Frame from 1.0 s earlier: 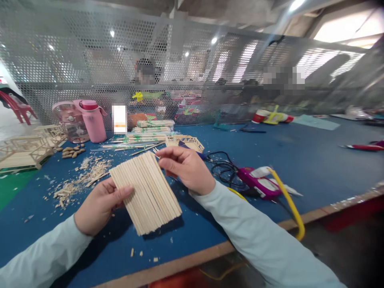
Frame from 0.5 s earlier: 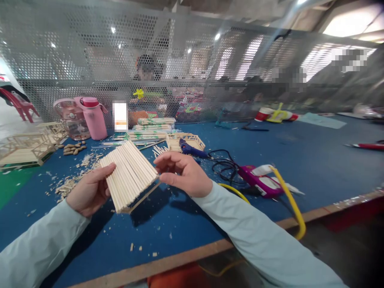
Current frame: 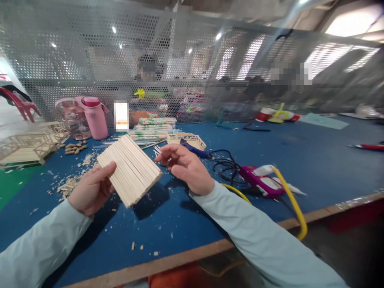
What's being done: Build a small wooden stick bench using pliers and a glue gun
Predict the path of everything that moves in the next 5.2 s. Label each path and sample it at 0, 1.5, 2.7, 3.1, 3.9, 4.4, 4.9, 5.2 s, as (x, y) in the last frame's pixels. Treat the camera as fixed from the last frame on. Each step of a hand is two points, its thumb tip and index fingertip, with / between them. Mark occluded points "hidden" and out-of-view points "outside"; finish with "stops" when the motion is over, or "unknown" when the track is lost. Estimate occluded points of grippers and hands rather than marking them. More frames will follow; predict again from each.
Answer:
small wooden stick bench: (130, 170) (151, 183) (151, 182) (145, 171) (146, 177) (138, 174) (138, 173) (138, 169)
left hand: (117, 165)/(120, 163) (141, 198)/(142, 181) (130, 162)/(126, 154) (130, 176)/(124, 157) (122, 168)/(121, 159) (118, 169)/(112, 161) (122, 176)/(115, 162) (118, 170)/(118, 160)
right hand: (166, 170)/(158, 157) (203, 181)/(201, 176) (166, 160)/(167, 152) (163, 170)/(161, 158) (161, 159)/(159, 151) (165, 168)/(167, 172) (165, 192)/(164, 185) (156, 178)/(164, 181)

